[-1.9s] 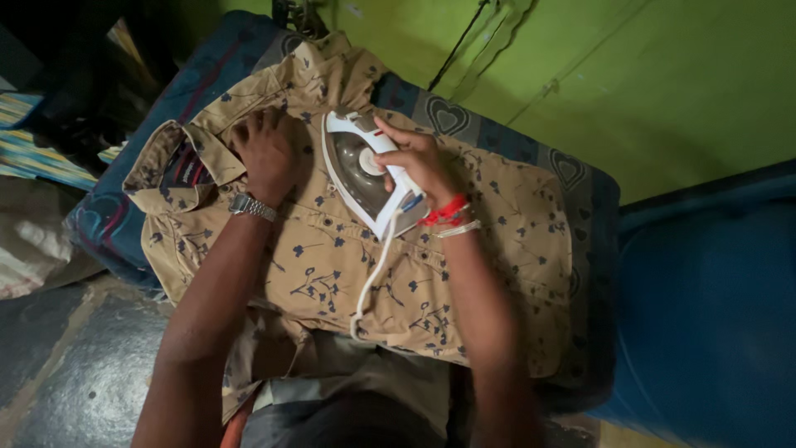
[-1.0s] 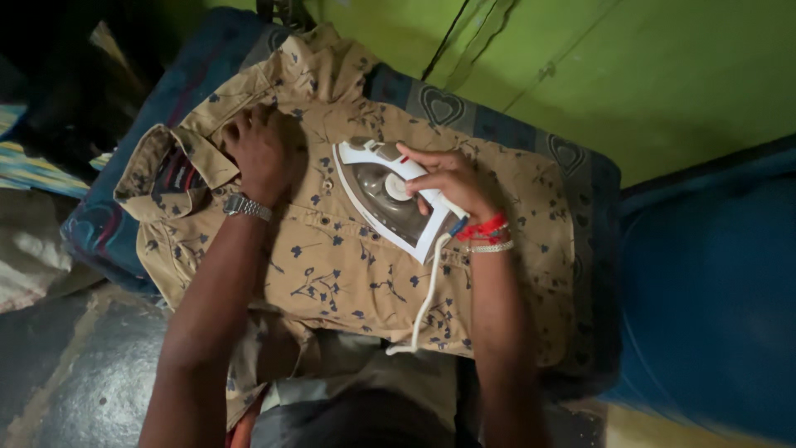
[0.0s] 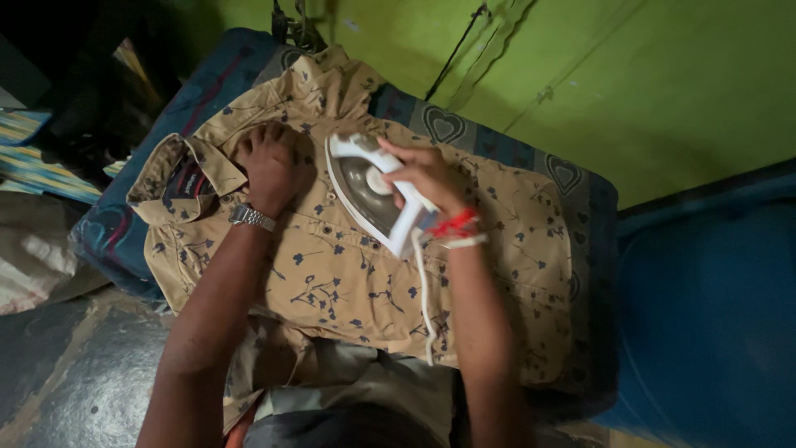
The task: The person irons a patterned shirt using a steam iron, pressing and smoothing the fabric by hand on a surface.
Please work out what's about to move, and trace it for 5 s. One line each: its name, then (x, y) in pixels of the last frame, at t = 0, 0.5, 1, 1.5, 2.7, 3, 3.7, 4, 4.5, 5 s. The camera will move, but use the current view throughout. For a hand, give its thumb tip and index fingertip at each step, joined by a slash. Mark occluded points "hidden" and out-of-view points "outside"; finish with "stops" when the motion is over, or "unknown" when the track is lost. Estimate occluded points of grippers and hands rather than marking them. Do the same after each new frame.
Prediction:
white and grey steam iron: (377, 190) (370, 185) (370, 182) (373, 190) (382, 183) (401, 198) (419, 201) (397, 172) (416, 177) (425, 194)
left hand: (305, 157)/(297, 137) (311, 150)/(308, 140) (310, 146)/(309, 143) (313, 153)/(313, 142) (313, 149)/(308, 144) (317, 154)/(311, 137) (316, 154)/(294, 131) stops
right hand: (386, 176)/(378, 142) (374, 171)/(365, 129) (379, 168)/(377, 128) (382, 171)/(378, 142) (393, 161)/(387, 133) (414, 179)/(406, 149) (432, 179)/(426, 149) (405, 144)/(406, 116) (429, 154)/(430, 128) (439, 172)/(443, 144)

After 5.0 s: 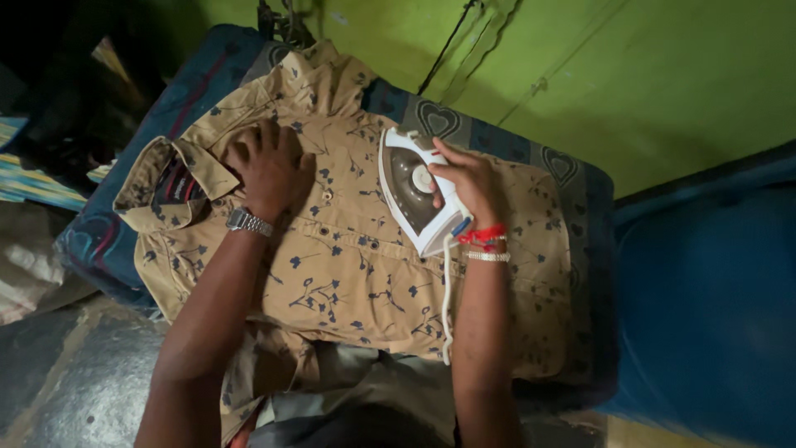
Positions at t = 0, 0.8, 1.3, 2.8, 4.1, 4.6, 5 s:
white and grey steam iron: (420, 190) (416, 186) (417, 185) (368, 185) (446, 200) (459, 204) (472, 188)
left hand: (310, 158)/(287, 128) (302, 155)/(274, 123) (300, 150)/(273, 120) (289, 146)/(272, 122) (350, 183)/(353, 173) (347, 180)/(352, 167) (420, 177)/(412, 151)
right hand: (434, 168)/(436, 139) (431, 167)/(425, 139) (440, 173)/(432, 139) (383, 172)/(385, 136) (464, 184)/(468, 158) (474, 190)/(477, 161) (491, 164)/(495, 140)

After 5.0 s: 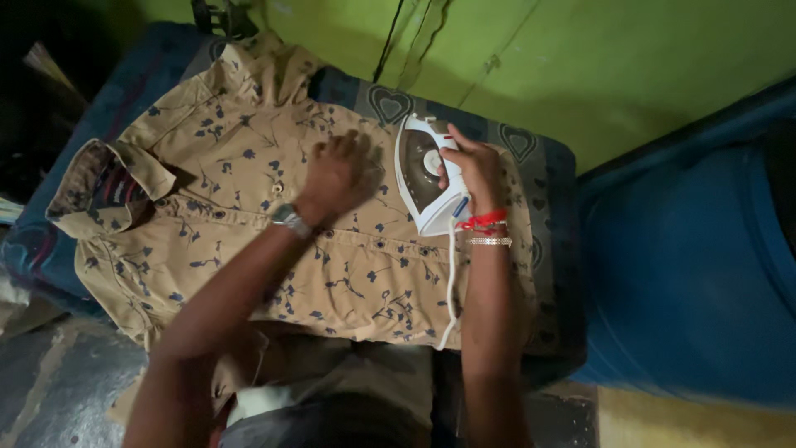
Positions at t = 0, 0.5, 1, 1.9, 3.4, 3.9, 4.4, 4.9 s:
white and grey steam iron: (430, 174) (496, 206) (517, 237) (436, 215) (477, 185) (516, 215) (537, 246) (591, 301)
left hand: (376, 168)/(367, 143) (382, 204)/(378, 175) (365, 188)/(363, 163) (339, 173)/(340, 158) (390, 206)/(385, 178) (390, 208)/(386, 181) (387, 208)/(387, 185) (441, 240)/(447, 227)
right hand: (445, 149)/(448, 124) (516, 191)/(522, 169) (549, 229)/(529, 202) (461, 205)/(444, 175) (493, 164)/(502, 144) (539, 197)/(545, 178) (561, 227)/(566, 208) (628, 303)/(640, 287)

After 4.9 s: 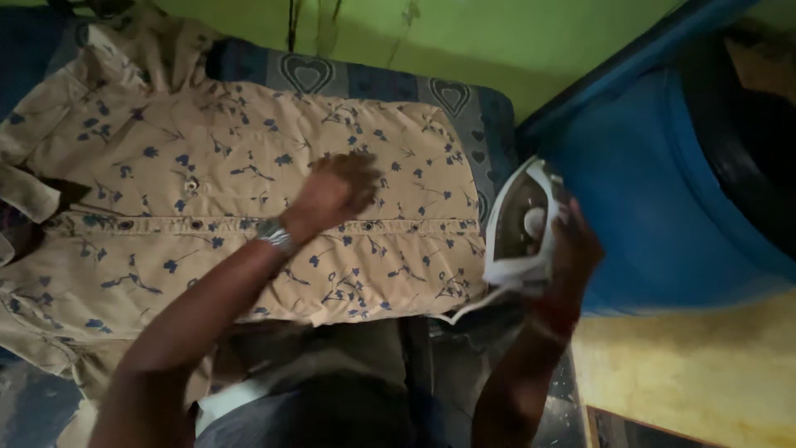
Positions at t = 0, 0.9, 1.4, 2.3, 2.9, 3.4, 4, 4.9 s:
white and grey steam iron: (527, 227) (534, 269) (523, 303) (473, 303) (479, 300) (489, 322) (491, 323) (463, 303)
left hand: (370, 195)/(375, 181) (470, 252)/(481, 225) (479, 226)/(481, 216) (448, 187)/(464, 169) (453, 188)/(465, 176) (463, 233)/(456, 218) (461, 221)/(466, 198) (466, 189)/(459, 184)
right hand: (559, 220)/(569, 204) (566, 282)/(585, 265) (554, 330)/(575, 296) (497, 310)/(501, 279) (503, 306)/(504, 277) (513, 335)/(511, 323) (517, 340)/(526, 302) (483, 318)/(493, 276)

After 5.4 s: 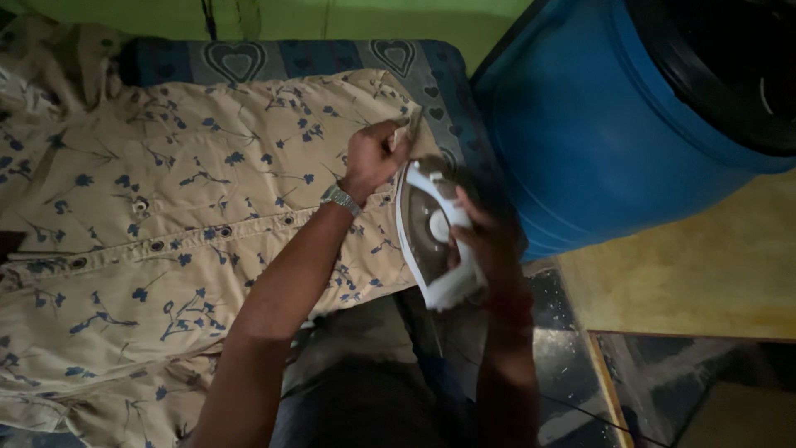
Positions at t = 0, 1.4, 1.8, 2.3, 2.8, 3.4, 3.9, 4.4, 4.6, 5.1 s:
white and grey steam iron: (435, 231) (436, 227) (436, 232) (440, 254) (440, 220) (437, 202) (437, 227) (436, 240) (435, 210) (437, 246)
right hand: (457, 229)/(462, 193) (455, 225)/(454, 192) (454, 228)/(458, 199) (462, 260)/(467, 223) (452, 210)/(453, 186) (460, 195)/(460, 168) (453, 218)/(463, 184) (452, 237)/(458, 200) (457, 201)/(459, 174) (456, 246)/(460, 210)

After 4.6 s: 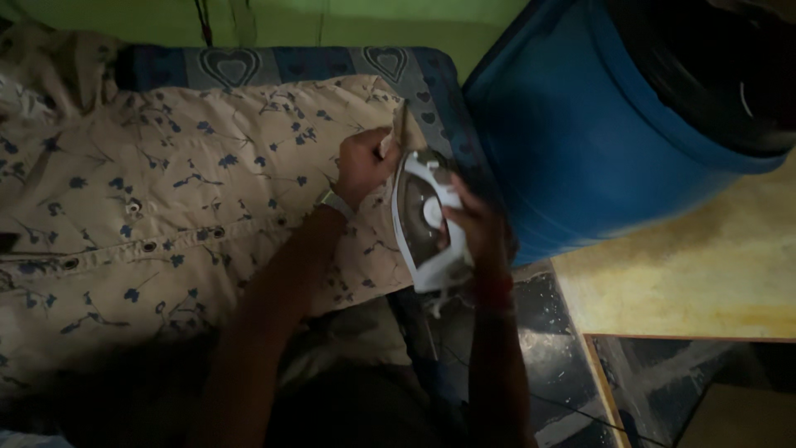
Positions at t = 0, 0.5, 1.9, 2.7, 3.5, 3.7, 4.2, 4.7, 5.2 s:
white and grey steam iron: (430, 220) (432, 257) (438, 241) (427, 226) (430, 207) (429, 238) (431, 219) (436, 240) (431, 242)
left hand: (396, 142)/(393, 126) (399, 143)/(392, 128) (398, 141)/(393, 132) (398, 147)/(391, 134) (395, 145)/(389, 133) (394, 146)/(389, 135) (392, 148)/(388, 140) (396, 145)/(388, 150) (393, 146)/(386, 153)
right hand: (452, 211)/(453, 185) (451, 256)/(455, 220) (458, 239)/(466, 207) (444, 216)/(448, 184) (447, 192)/(448, 163) (442, 228)/(446, 194) (450, 213)/(454, 185) (451, 236)/(457, 202) (448, 237)/(447, 206)

